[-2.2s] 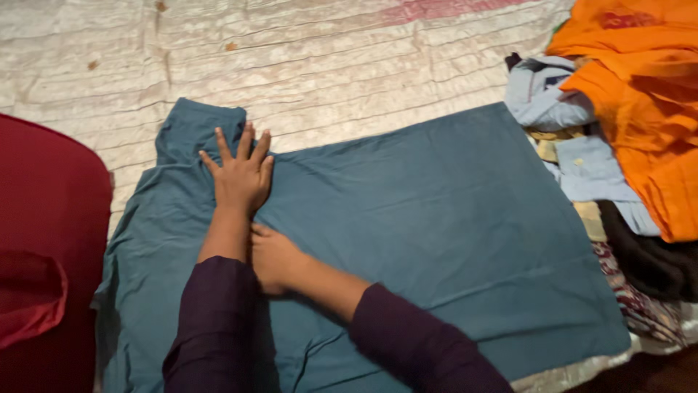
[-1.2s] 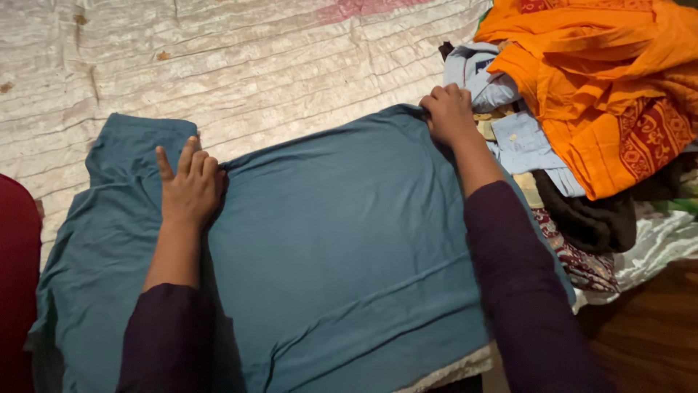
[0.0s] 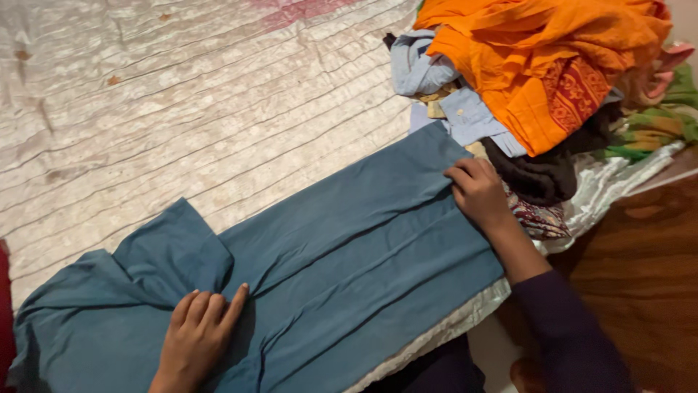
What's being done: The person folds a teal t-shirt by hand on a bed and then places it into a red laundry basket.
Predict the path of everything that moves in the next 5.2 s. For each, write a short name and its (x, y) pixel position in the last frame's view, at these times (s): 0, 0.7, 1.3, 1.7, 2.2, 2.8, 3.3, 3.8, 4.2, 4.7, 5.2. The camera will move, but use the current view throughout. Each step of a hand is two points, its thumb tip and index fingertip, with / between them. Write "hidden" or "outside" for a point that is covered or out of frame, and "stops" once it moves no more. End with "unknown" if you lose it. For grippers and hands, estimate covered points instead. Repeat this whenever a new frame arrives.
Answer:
teal t-shirt: (284, 289) (272, 292) (277, 289) (281, 288) (287, 291) (301, 292) (291, 293) (287, 290) (298, 280) (304, 275) (299, 282)
left hand: (226, 313)/(243, 284) (224, 308)/(236, 285) (232, 309)/(239, 287) (233, 310)/(241, 288) (235, 315)/(240, 291) (218, 238)/(170, 213) outside outside (15, 305)/outside (18, 313)/(6, 308) (214, 259)/(199, 246)
right hand: (454, 182)/(448, 173) (432, 130)/(437, 126) (428, 119)/(437, 120) (419, 123)/(431, 116) (380, 184)/(384, 152) (412, 163)/(422, 136) (404, 161)/(415, 135) stops

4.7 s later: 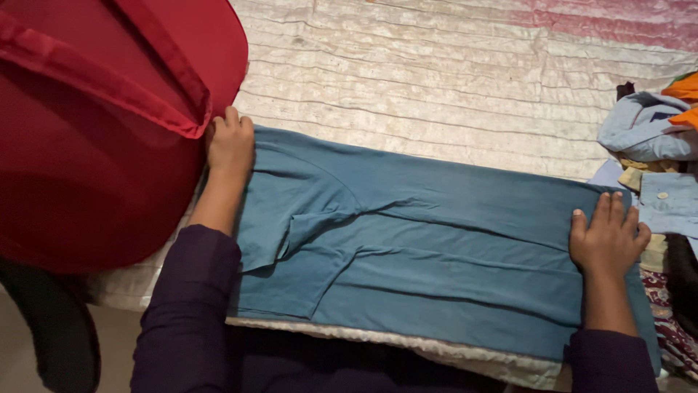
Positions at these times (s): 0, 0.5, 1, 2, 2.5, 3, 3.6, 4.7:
left hand: (242, 132)/(239, 124) (374, 181)/(371, 165) (316, 166)/(311, 140) (263, 152)/(250, 132) (247, 120)/(245, 117) (244, 114)/(241, 110) (296, 152)/(286, 141) (264, 154)/(247, 124)
right hand: (579, 214)/(609, 202) (577, 215)/(606, 204) (580, 217)/(607, 206) (277, 174)/(289, 143) (278, 176)/(292, 143) (279, 177)/(282, 144) (285, 180)/(294, 145) (370, 179)/(404, 155)

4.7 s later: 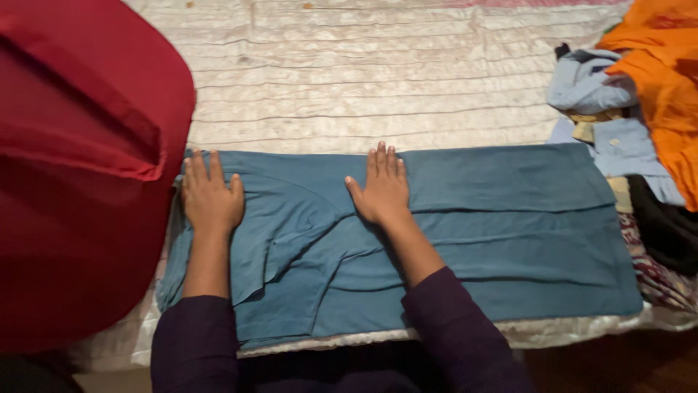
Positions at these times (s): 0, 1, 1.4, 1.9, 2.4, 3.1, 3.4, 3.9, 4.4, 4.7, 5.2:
teal t-shirt: (393, 240) (393, 240) (393, 240) (393, 240) (393, 240) (393, 240) (374, 234) (374, 233) (379, 234) (378, 234) (372, 234)
left hand: (236, 176)/(211, 150) (237, 180)/(225, 168) (410, 173)/(408, 154) (387, 184)/(378, 151) (230, 167)/(216, 144) (203, 282)/(203, 258) (199, 282)/(201, 271) (174, 265)/(181, 254) (197, 176)/(191, 170) (195, 178)/(199, 168) (208, 173)/(205, 156)
right hand: (348, 179)/(375, 148) (516, 172)/(536, 149) (515, 168)/(535, 146) (512, 170)/(531, 147) (512, 168)/(530, 145) (416, 178)/(418, 157) (271, 247)/(257, 218) (295, 249)/(286, 243) (292, 170)/(297, 155) (300, 169)/(298, 149) (299, 169)/(295, 153)

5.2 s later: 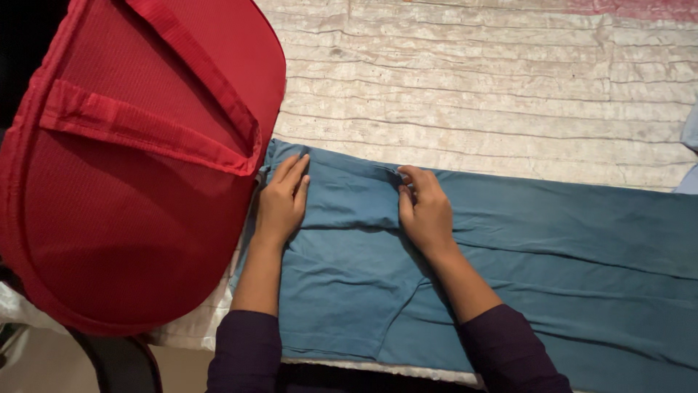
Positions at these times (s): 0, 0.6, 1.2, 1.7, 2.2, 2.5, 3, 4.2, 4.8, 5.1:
teal t-shirt: (467, 267) (467, 271) (471, 271) (471, 271) (471, 275) stops
left hand: (306, 177)/(305, 159) (300, 175)/(295, 154) (356, 204)/(355, 169) (340, 192)/(337, 160) (342, 201)/(346, 184) (416, 255)/(427, 238) (425, 240)/(430, 235) (429, 244)/(431, 239) (431, 247)/(439, 240) (434, 247)/(437, 243)
right hand: (403, 187)/(403, 169) (406, 186)/(410, 163) (354, 221)/(369, 174) (361, 228)/(372, 181) (460, 247)/(463, 238) (465, 254)/(468, 246) (469, 257)/(476, 248) (466, 257)/(472, 251) (470, 254)/(472, 247) (464, 256)/(470, 246)

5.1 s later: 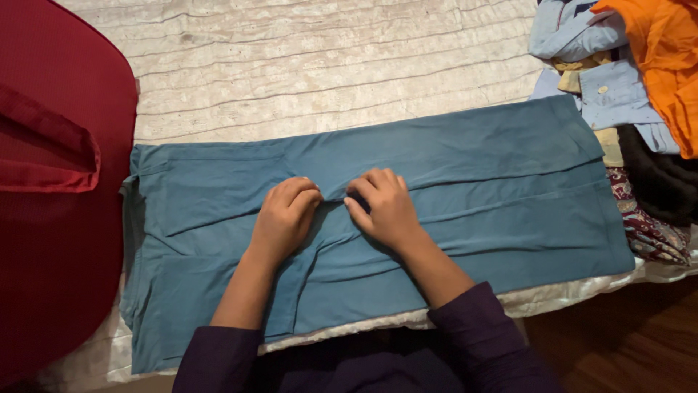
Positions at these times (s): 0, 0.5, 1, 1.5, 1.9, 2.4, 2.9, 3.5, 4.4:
left hand: (316, 201)/(317, 196) (313, 203)/(320, 193) (314, 204)/(321, 193) (316, 204)/(322, 192) (316, 202)/(322, 192) (317, 200)/(324, 189) (316, 197)/(324, 189) (330, 156)/(334, 140) (334, 157)/(327, 125)
right hand: (348, 202)/(351, 191) (348, 198)/(347, 190) (359, 197)/(354, 187) (378, 193)/(380, 185) (411, 187)/(415, 182) (452, 172)/(454, 171) (509, 168)/(510, 165) (380, 140)/(391, 108) (530, 115)/(562, 90)

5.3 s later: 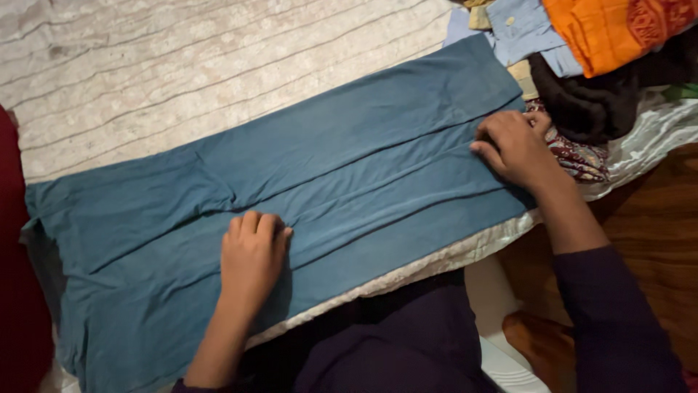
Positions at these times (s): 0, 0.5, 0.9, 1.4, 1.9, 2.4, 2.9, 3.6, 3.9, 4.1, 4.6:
teal t-shirt: (289, 213) (289, 212) (300, 210) (300, 210) (305, 208) (303, 214) (312, 218) (224, 229) (227, 231) (212, 243) (208, 250)
left hand: (290, 231)/(279, 224) (284, 222)/(276, 222) (349, 241)/(339, 210) (362, 250)/(341, 213) (365, 252)/(343, 215) (364, 255)/(343, 217) (369, 256)/(348, 219) (90, 286)/(104, 250) (74, 304)/(96, 267) (78, 326)/(86, 293) (182, 327)/(114, 328)
right hand: (473, 150)/(481, 137) (472, 141)/(480, 134) (378, 233)/(374, 200) (424, 186)/(435, 140) (511, 102)/(538, 85) (508, 105)/(522, 104) (502, 100)/(513, 90) (59, 307)/(29, 256) (234, 261)/(222, 246) (306, 213)/(301, 193) (266, 148)/(269, 119)

